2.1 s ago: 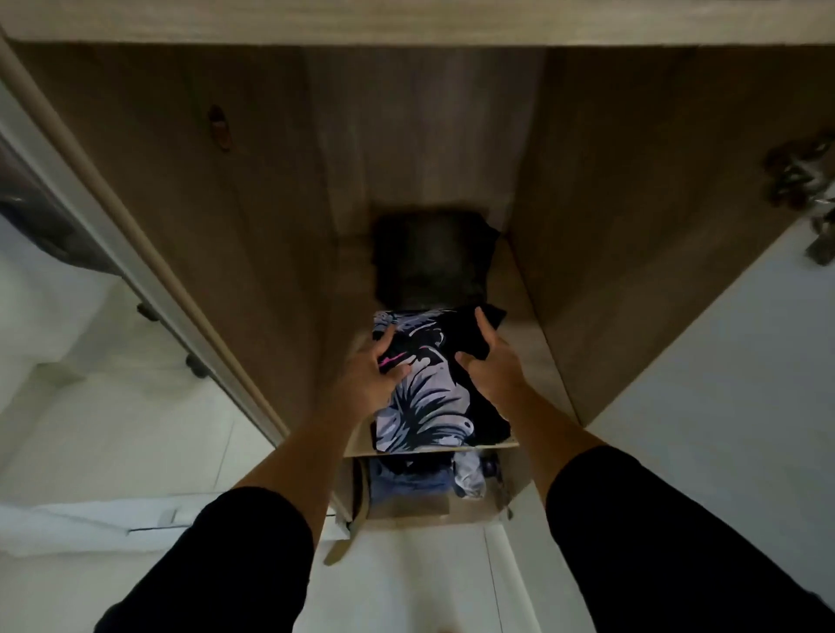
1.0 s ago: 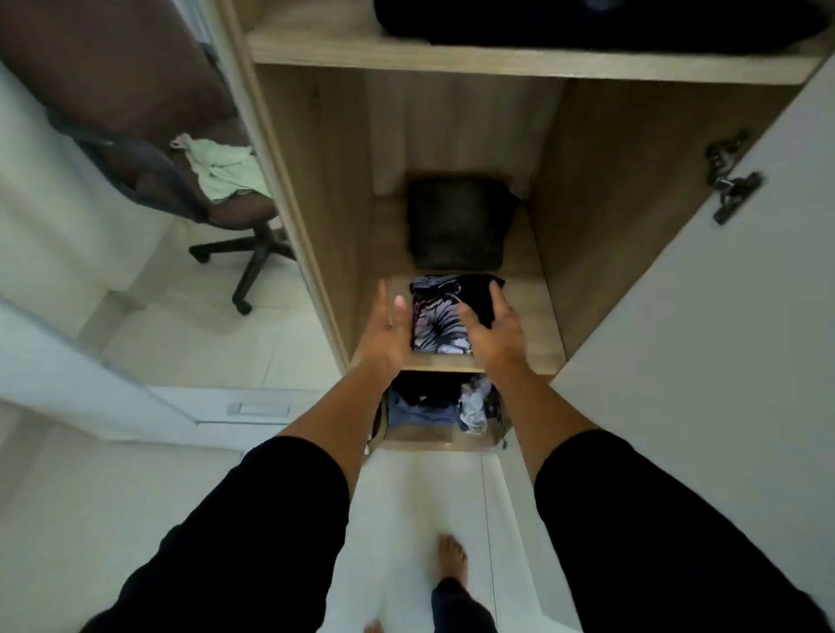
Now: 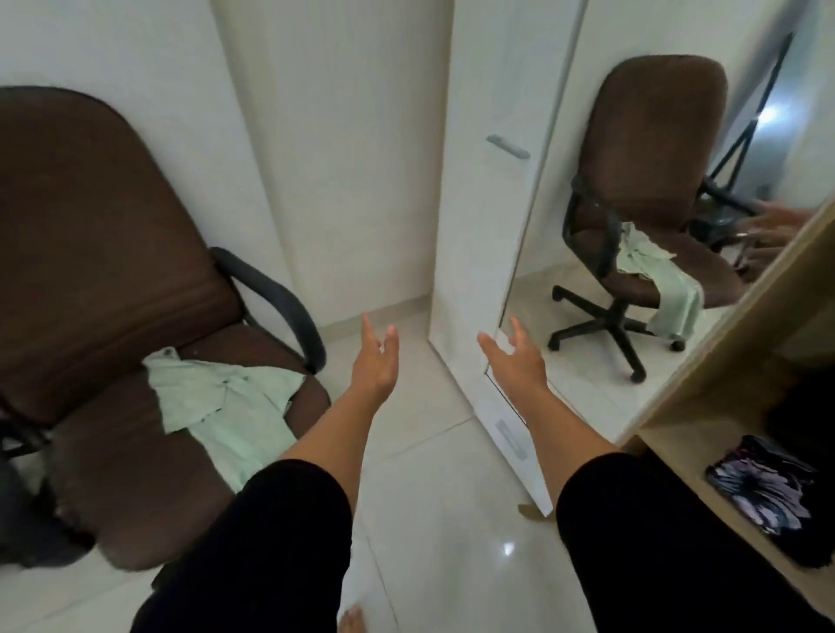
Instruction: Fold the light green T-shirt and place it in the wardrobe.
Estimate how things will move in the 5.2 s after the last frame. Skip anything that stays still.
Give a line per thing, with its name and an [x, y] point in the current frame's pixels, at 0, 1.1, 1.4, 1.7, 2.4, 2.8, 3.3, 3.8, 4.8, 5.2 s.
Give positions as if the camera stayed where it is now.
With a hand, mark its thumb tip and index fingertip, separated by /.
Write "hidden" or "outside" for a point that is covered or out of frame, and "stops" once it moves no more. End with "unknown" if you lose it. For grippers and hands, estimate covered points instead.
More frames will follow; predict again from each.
light green T-shirt: [232, 411] [232, 411] [232, 411] [232, 411] [214, 397] [148, 343] [0, 213] [51, 255] [11, 228] outside
left hand: [394, 325]/[366, 310] [118, 346]/[89, 349] [144, 354]/[117, 356] [164, 363]/[144, 354] [137, 365]/[146, 352] [43, 295]/[73, 291] outside outside outside outside
right hand: [482, 331]/[511, 313] [184, 335]/[195, 311] [192, 339]/[198, 322] [202, 359]/[198, 345] [203, 349]/[189, 350] [167, 282]/[148, 283] [85, 110]/[51, 102] [103, 129]/[69, 123] [109, 91]/[79, 104] [96, 81]/[72, 71]

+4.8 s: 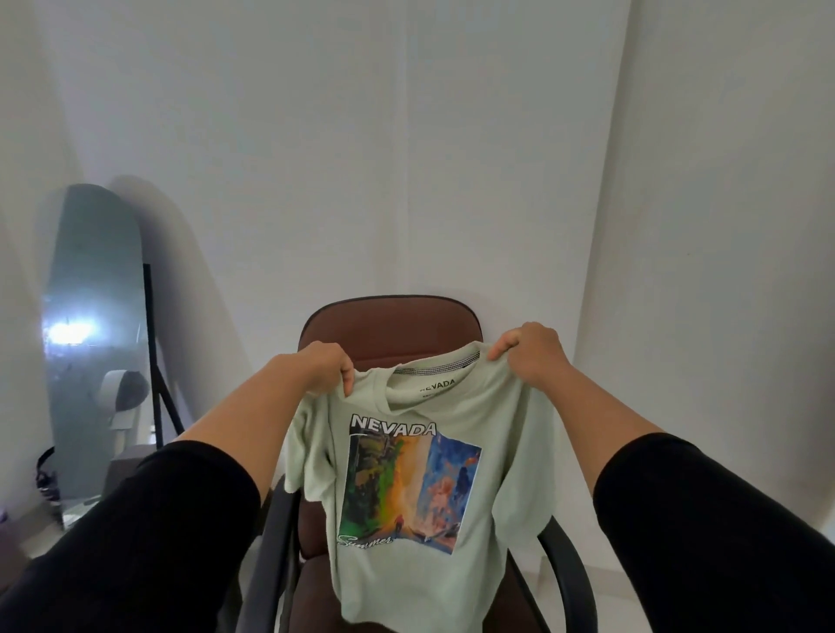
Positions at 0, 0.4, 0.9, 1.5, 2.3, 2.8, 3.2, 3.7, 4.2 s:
light green T-shirt: [417, 489] [414, 477] [415, 487] [423, 487] [417, 478] [456, 466] [430, 464] [425, 486] [409, 536]
left hand: [320, 369]/[349, 394] [343, 341]/[350, 341] [423, 344]/[410, 318] [391, 353]/[426, 320] [371, 359]/[404, 355] [380, 373]/[403, 381] [401, 374]/[399, 341] [381, 370]/[373, 361] [392, 397]/[384, 339]
right hand: [523, 350]/[492, 353] [520, 344]/[500, 328] [466, 329]/[448, 318] [471, 335]/[450, 320] [475, 325]/[475, 334] [495, 322]/[482, 321] [522, 323]/[493, 317] [505, 329]/[481, 319] [531, 379]/[501, 329]

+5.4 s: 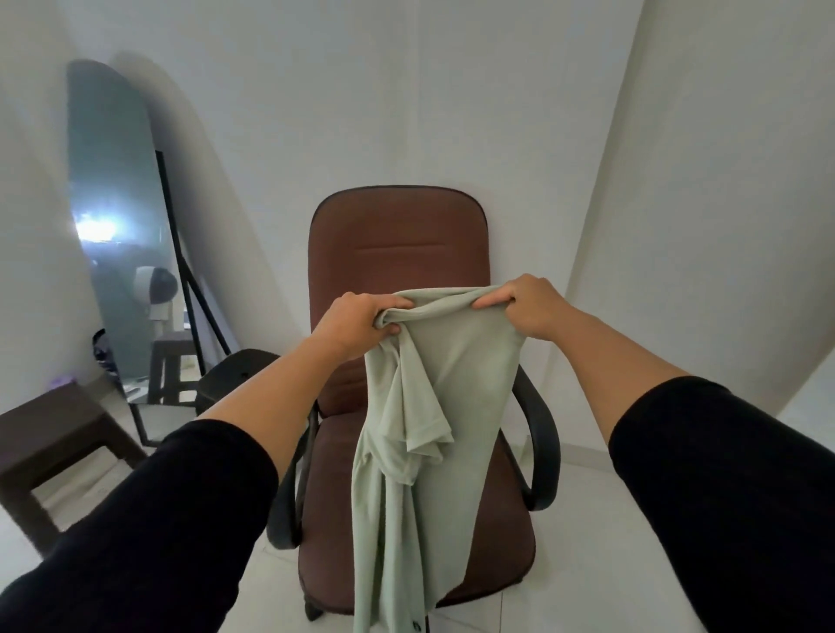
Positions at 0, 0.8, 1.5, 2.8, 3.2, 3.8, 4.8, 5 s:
light green T-shirt: [424, 444] [408, 395] [431, 380] [484, 310] [495, 433] [439, 434] [434, 512] [434, 510]
left hand: [397, 327]/[411, 302] [404, 330]/[412, 314] [414, 296]/[423, 260] [463, 246]/[468, 204] [456, 285]/[461, 251] [402, 360]/[413, 344] [411, 463]/[408, 438] [412, 458]/[407, 448]
right hand: [520, 301]/[476, 297] [463, 331]/[446, 322] [526, 267]/[492, 258] [592, 219]/[550, 200] [573, 253]/[533, 239] [477, 356]/[458, 344] [442, 458]/[433, 439] [441, 453]/[435, 427]

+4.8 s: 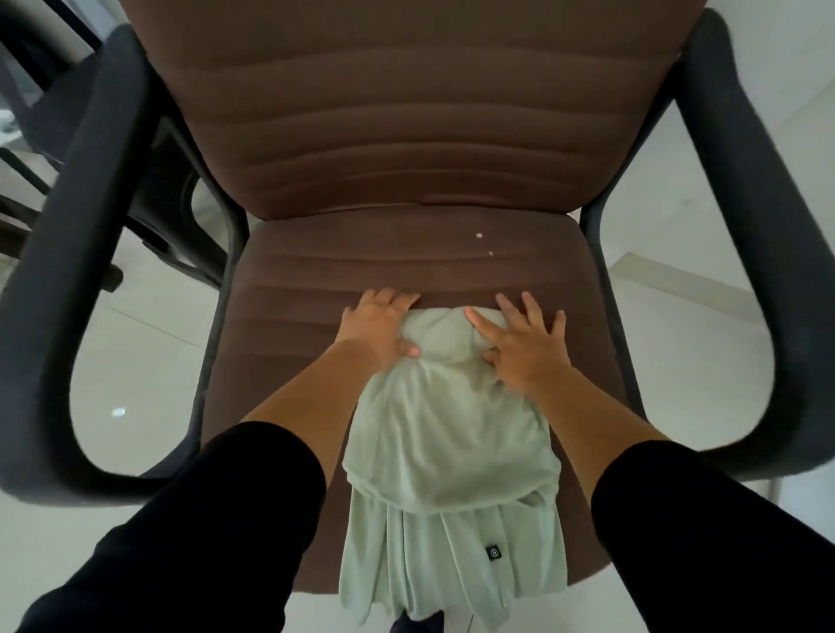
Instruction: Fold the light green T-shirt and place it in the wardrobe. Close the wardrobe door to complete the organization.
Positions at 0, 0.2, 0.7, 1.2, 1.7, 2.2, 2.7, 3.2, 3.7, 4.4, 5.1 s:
light green T-shirt: [450, 450] [451, 450] [442, 345] [438, 427] [432, 403] [437, 417] outside hidden hidden hidden hidden
left hand: [417, 347]/[415, 289] [420, 338]/[413, 310] [386, 210]/[400, 186] [400, 490]/[390, 414] [436, 445]/[402, 343] [436, 443]/[385, 331] unknown
right hand: [481, 346]/[469, 301] [480, 334]/[475, 276] [540, 228]/[519, 144] [475, 506]/[471, 419] [430, 436]/[472, 353] [436, 444]/[473, 354] unknown

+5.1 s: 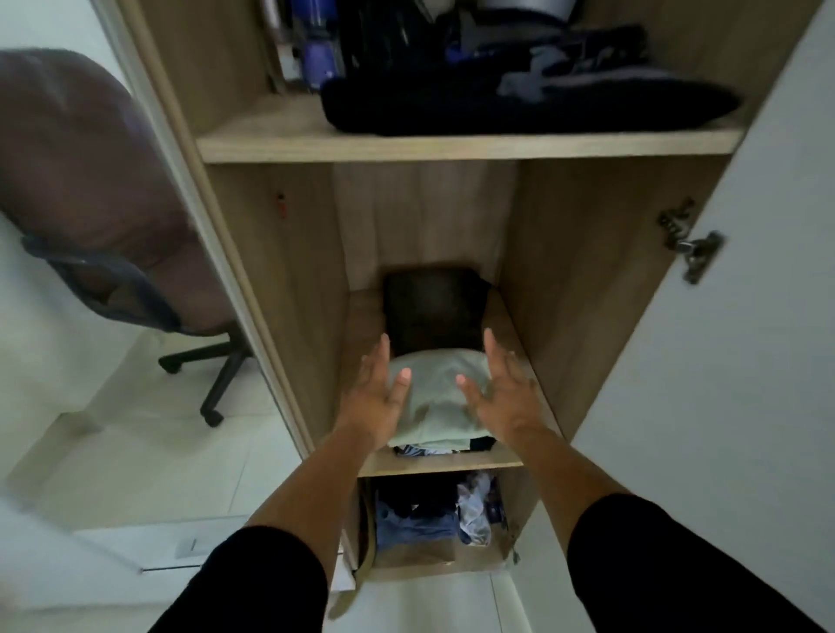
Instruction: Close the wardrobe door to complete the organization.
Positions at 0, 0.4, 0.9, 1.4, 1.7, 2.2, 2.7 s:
white wardrobe door: [731, 378] [731, 378] [731, 378] outside outside outside [643, 162]
left hand: [405, 367]/[384, 333] [416, 415]/[346, 269] unknown
right hand: [459, 371]/[489, 326] [688, 440]/outside unknown

